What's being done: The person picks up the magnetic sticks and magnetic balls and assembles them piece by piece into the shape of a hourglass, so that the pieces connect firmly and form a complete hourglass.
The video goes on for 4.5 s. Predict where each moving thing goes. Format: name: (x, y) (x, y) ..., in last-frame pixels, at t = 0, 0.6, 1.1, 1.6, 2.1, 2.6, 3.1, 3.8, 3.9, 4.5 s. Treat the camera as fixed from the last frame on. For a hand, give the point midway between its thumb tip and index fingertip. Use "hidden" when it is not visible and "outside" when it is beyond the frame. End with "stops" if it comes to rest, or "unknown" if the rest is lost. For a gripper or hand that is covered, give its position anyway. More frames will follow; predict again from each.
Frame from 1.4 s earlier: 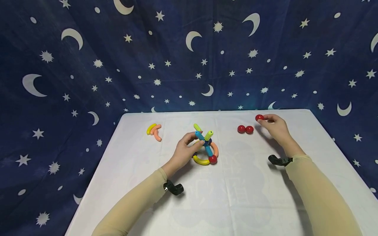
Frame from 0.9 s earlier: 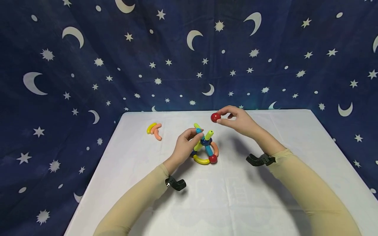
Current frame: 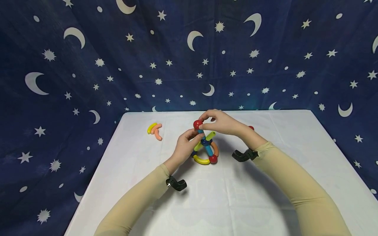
red magnetic ball: (251, 128) (251, 129) (250, 130) (250, 129) (242, 122) (218, 130) (215, 126) stops
right hand: (200, 125) (215, 116) (251, 123) (252, 129) (244, 122) (219, 130) (216, 127) (214, 126) (214, 126) (217, 130)

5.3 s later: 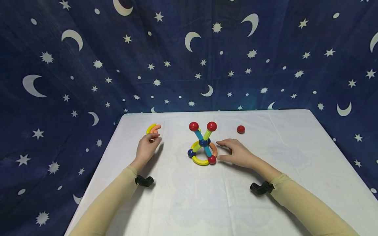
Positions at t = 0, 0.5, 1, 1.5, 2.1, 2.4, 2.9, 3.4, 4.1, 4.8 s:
peach curved magnetic stick: (156, 134) (156, 135) (165, 136) (166, 138) (171, 132) (176, 125) (183, 114) (194, 108) (201, 111) (204, 114)
left hand: (161, 137) (157, 138) (163, 137) (164, 139) (170, 134) (176, 129) (182, 118) (194, 112) (201, 116) (203, 116)
right hand: (218, 151) (217, 154) (216, 155) (214, 154) (214, 154) (214, 154) (214, 154) (214, 154) (219, 128) (213, 124)

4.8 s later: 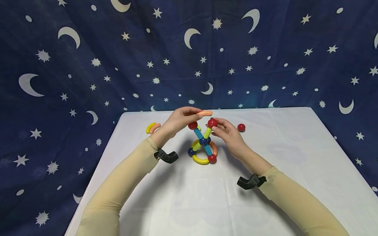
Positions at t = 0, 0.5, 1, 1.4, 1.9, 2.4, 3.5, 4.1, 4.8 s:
red magnetic ball: (193, 125) (191, 125) (190, 126) (190, 125) (189, 124) (189, 123) (187, 128) (180, 128) (181, 128)
red magnetic ball: (213, 123) (212, 123) (214, 123) (213, 123) (213, 123) (212, 122) (210, 121) (201, 121) (202, 119)
peach curved magnetic stick: (204, 113) (203, 115) (202, 117) (202, 118) (201, 117) (201, 116) (197, 118) (189, 118) (190, 116)
lime green straight magnetic stick: (198, 127) (198, 127) (198, 127) (198, 127) (198, 127) (198, 127) (198, 127) (196, 127) (214, 122)
left hand: (203, 115) (204, 116) (204, 117) (202, 116) (193, 117) (200, 136) (206, 140) (199, 140) (201, 137)
right hand: (213, 123) (213, 123) (215, 122) (215, 122) (215, 122) (214, 122) (211, 123) (203, 127) (216, 126)

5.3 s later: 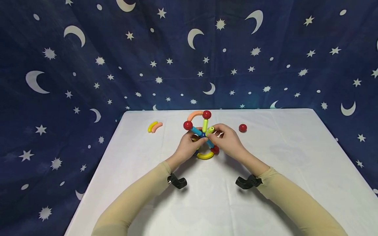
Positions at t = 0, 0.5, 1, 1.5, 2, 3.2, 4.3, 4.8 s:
red magnetic ball: (243, 128) (243, 128) (243, 128) (243, 128) (243, 128) (212, 125) (209, 127) (209, 126)
right hand: (211, 133) (208, 132) (210, 134) (246, 125) (246, 128) (214, 127) (215, 144) (212, 144)

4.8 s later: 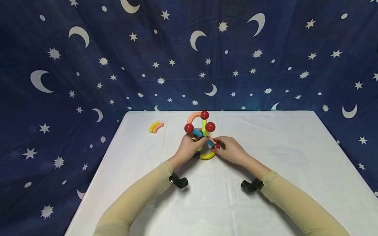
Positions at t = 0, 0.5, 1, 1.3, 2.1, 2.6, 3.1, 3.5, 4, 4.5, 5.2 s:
red magnetic ball: (189, 128) (187, 128) (189, 128) (189, 128) (191, 124) (190, 122) (192, 120) (191, 120) (193, 116) stops
red magnetic ball: (204, 115) (203, 115) (204, 115) (206, 116) (208, 116) (213, 119) (215, 122) stops
red magnetic ball: (210, 127) (210, 127) (210, 127) (211, 128) (210, 129) (209, 129) (206, 131) (205, 134) (202, 132) (199, 132) (196, 128)
peach curved magnetic stick: (194, 115) (191, 116) (193, 115) (194, 116) (198, 114) (201, 114) (203, 115) (203, 116) (206, 114) stops
lime green straight magnetic stick: (206, 133) (206, 133) (206, 132) (207, 134) (206, 135) (205, 135) (204, 137) hidden hidden hidden (198, 134)
right hand: (214, 145) (213, 141) (204, 134) (206, 135) (209, 131) (211, 130) (209, 133) (207, 133) (202, 131) (199, 131) (198, 131)

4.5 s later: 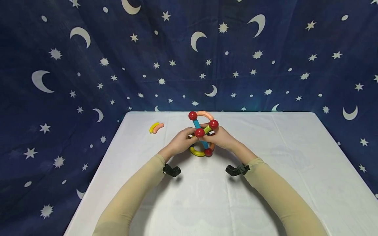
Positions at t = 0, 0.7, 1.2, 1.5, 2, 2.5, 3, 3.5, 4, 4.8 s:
red magnetic ball: (193, 116) (193, 116) (192, 116) (192, 117) (200, 117) (211, 117) stops
red magnetic ball: (213, 125) (214, 125) (214, 125) (214, 126) (220, 129) (228, 134) stops
red magnetic ball: (199, 133) (196, 129) (195, 129) (195, 129) (200, 130) (207, 131) stops
peach curved magnetic stick: (206, 114) (206, 115) (205, 115) (205, 115) (213, 118) (224, 120) stops
lime green straight magnetic stick: hidden (198, 134) (198, 135) (198, 134) (204, 135) (212, 136) stops
yellow curved magnetic stick: (153, 127) (153, 127) (153, 127) (153, 127) (154, 126) (152, 124) (187, 117) (197, 121) (201, 121) (203, 122)
multicolored magnetic stick-and-ball structure: (201, 138) (201, 139) (200, 139) (200, 140) (205, 140) (213, 141) stops
left hand: (202, 137) (202, 137) (194, 137) (164, 129) (150, 127) (150, 126) (186, 117) (198, 121) (202, 122) (204, 123)
right hand: (199, 131) (198, 131) (197, 133) (197, 134) (203, 136) (211, 138) stops

